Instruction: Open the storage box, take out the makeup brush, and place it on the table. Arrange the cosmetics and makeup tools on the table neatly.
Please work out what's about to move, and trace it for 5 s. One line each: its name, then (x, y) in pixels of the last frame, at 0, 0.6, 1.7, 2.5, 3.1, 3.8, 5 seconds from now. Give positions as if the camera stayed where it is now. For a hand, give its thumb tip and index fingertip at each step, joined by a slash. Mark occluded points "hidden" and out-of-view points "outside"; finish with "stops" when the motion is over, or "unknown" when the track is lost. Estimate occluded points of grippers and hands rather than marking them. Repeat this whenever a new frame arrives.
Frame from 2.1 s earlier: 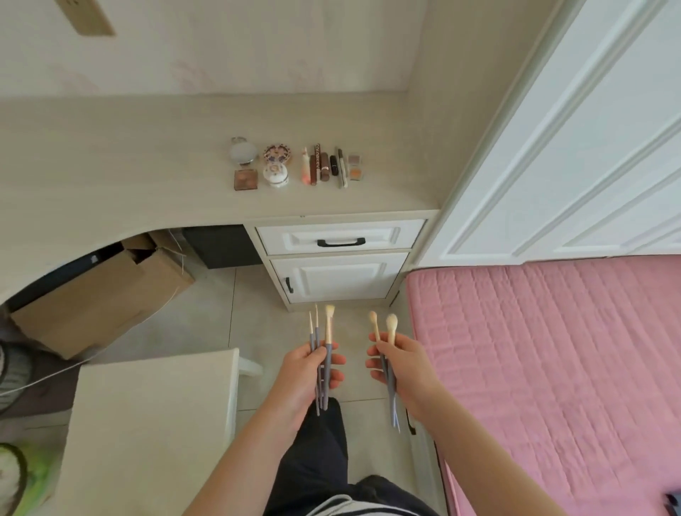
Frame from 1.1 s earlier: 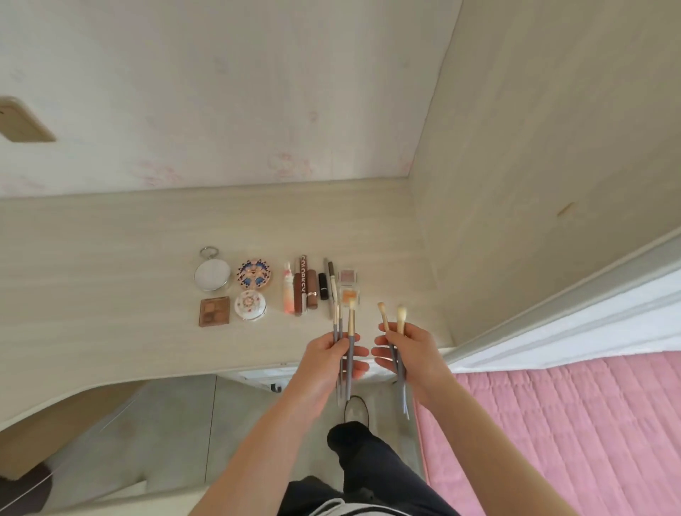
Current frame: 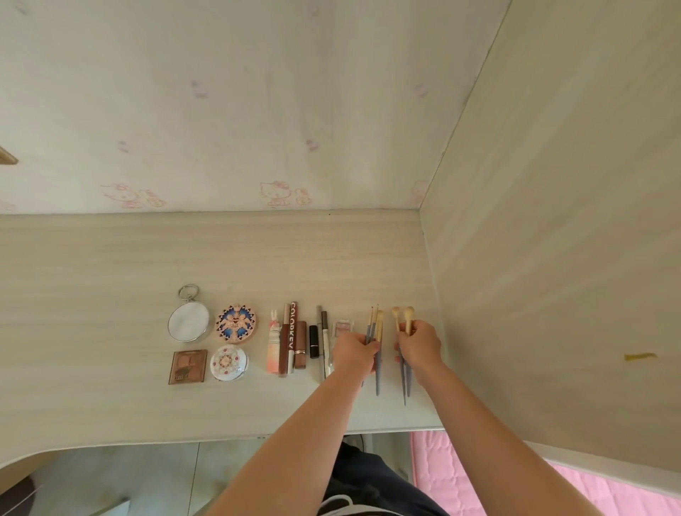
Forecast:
pair of gray makeup brushes: (405, 351) (399, 353) hidden (370, 350) (370, 350) (370, 350) hidden
round silver compact with key ring: (188, 321) (188, 321) (188, 321) (188, 321) (188, 321) (152, 311) (84, 289)
left hand: (377, 344)/(380, 348) (364, 348)/(364, 353) (290, 342)/(293, 325) (165, 325)/(162, 307) (180, 331)/(175, 313) (146, 318)/(141, 298) (87, 313)/(77, 272)
right hand: (403, 334)/(396, 332) (403, 339)/(402, 328) (347, 338)/(342, 324) (202, 323)/(215, 307) (194, 320)/(215, 306) (159, 296)/(172, 301) (98, 278)/(95, 267)

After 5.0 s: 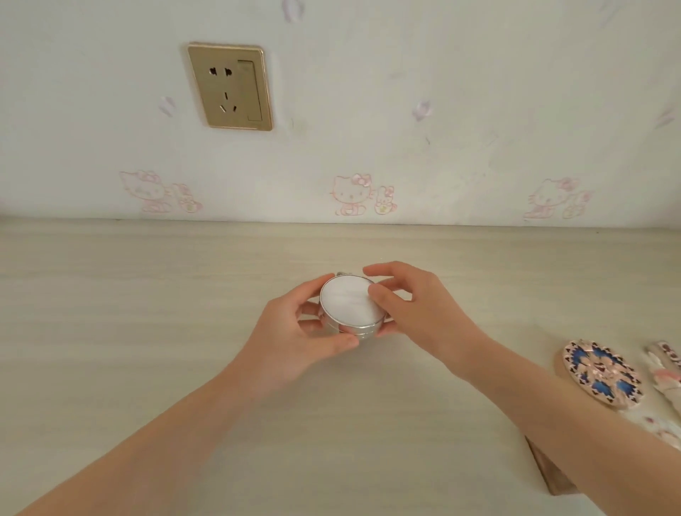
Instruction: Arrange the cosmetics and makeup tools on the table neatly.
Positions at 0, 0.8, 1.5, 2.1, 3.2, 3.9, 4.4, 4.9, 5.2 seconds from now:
round silver compact with key ring: (352, 304) (280, 415) (275, 411) (278, 403) (272, 433) (274, 432) (270, 435) (272, 433) (273, 422)
left hand: (359, 345)/(340, 276) (279, 490)/(271, 382) (277, 477)/(262, 373) (281, 466)/(261, 361) outside/(260, 342) (268, 478)/(247, 343) (268, 483)/(235, 381) (268, 484)/(247, 422) (263, 468)/(259, 408)
right hand: (372, 287)/(362, 271) (288, 459)/(301, 353) (275, 462)/(264, 367) (272, 442)/(276, 365) (277, 436)/(273, 376) (270, 420)/(267, 397) (275, 402)/(272, 413) (305, 459)/(323, 389) (291, 457)/(287, 401)

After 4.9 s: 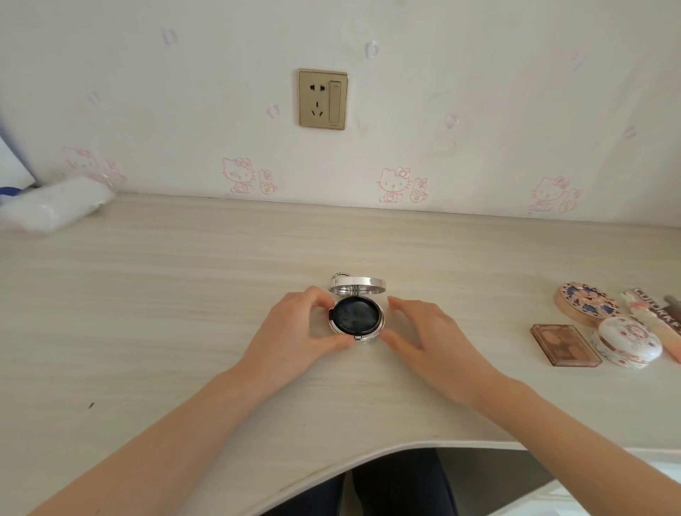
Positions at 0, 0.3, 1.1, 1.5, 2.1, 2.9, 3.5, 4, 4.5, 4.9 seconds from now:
round silver compact with key ring: (355, 315) (355, 311) (318, 237) (317, 230) stops
rose-gold compact with blue pattern: (587, 303) (587, 303) (587, 303) (587, 303) (587, 303) (587, 303) (582, 298) (594, 292) (570, 263) (485, 264)
left hand: (356, 343)/(339, 306) (352, 333)/(346, 300) (313, 248)/(312, 231) (313, 239)/(312, 223) (317, 256)/(318, 238) (551, 296)/(545, 281) (587, 301)/(552, 292) (585, 294)/(570, 268) (558, 259)/(555, 238) (473, 256)/(469, 241)
right hand: (381, 328)/(388, 293) (370, 329)/(365, 296) (328, 244)/(329, 231) (328, 236)/(329, 224) (377, 251)/(379, 229) (606, 295)/(605, 284) (600, 290)/(616, 303) (599, 288)/(617, 269) (588, 257)/(584, 249) (507, 256)/(499, 255)

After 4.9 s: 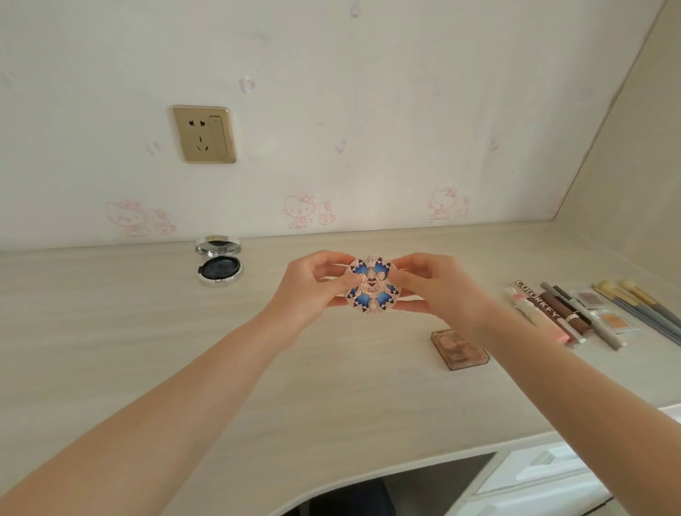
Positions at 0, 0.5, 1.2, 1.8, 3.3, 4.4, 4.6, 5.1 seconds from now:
rose-gold compact with blue pattern: (371, 284) (282, 307) (257, 320) (259, 326) (259, 339) (258, 337) (256, 338) (264, 331)
left hand: (359, 279)/(356, 263) (280, 335)/(278, 285) (262, 351)/(254, 305) (266, 365)/(257, 309) (268, 369)/(243, 305) (270, 368)/(231, 294) (262, 360)/(230, 312) (260, 346)/(258, 314)
right hand: (390, 274)/(385, 272) (306, 295)/(299, 305) (259, 352)/(256, 297) (262, 343)/(251, 308) (264, 321)/(252, 319) (282, 309)/(289, 280) (297, 335)/(300, 309) (279, 348)/(281, 317)

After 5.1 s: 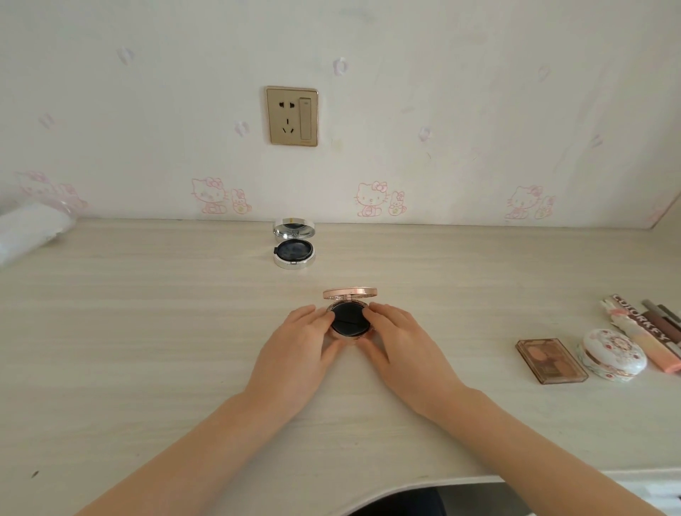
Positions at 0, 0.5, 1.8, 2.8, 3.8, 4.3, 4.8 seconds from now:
rose-gold compact with blue pattern: (350, 317) (352, 275) (342, 248) stops
round white floral compact: (612, 354) (612, 354) (612, 354) (612, 354) (632, 359) (630, 347) (532, 320)
left hand: (344, 332)/(340, 300) (336, 306)/(335, 292) (322, 280)/(325, 269) (553, 333)/(548, 318) (637, 376)/(611, 335) (637, 371)/(625, 326) (525, 326)/(517, 296)
right hand: (361, 335)/(361, 305) (357, 286)/(360, 269) (358, 265)/(359, 247) (628, 339)/(617, 320) (644, 366)/(644, 348) (636, 354)/(648, 329) (556, 313)/(549, 299)

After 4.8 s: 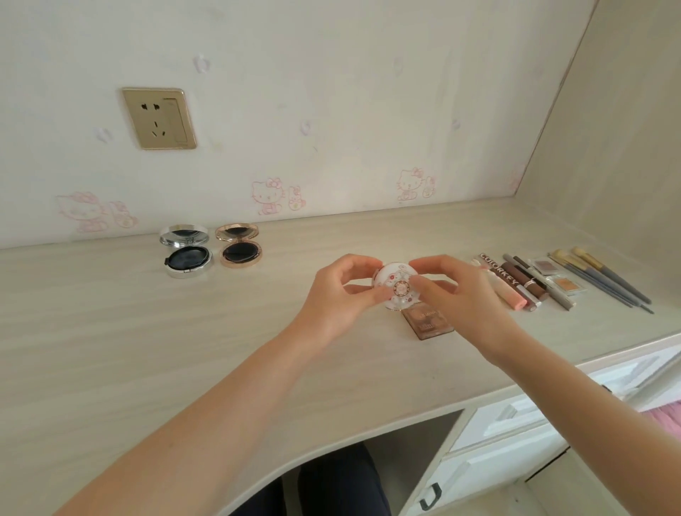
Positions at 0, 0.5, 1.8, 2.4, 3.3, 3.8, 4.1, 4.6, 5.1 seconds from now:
round white floral compact: (397, 286) (293, 291) (249, 304) (254, 312) (254, 321) (253, 320) (253, 320) (255, 316) (282, 281)
left hand: (391, 292)/(384, 267) (286, 288)/(287, 276) (253, 325)/(244, 296) (262, 340)/(237, 284) (260, 343)/(228, 285) (260, 343)/(229, 289) (259, 344)/(230, 290) (258, 334)/(252, 311) (273, 288)/(277, 277)
right hand: (414, 276)/(409, 265) (308, 301)/(302, 265) (254, 309)/(252, 280) (256, 294)/(252, 276) (260, 292)/(252, 288) (260, 290)/(254, 285) (282, 308)/(288, 287) (262, 332)/(268, 302) (288, 294)/(290, 276)

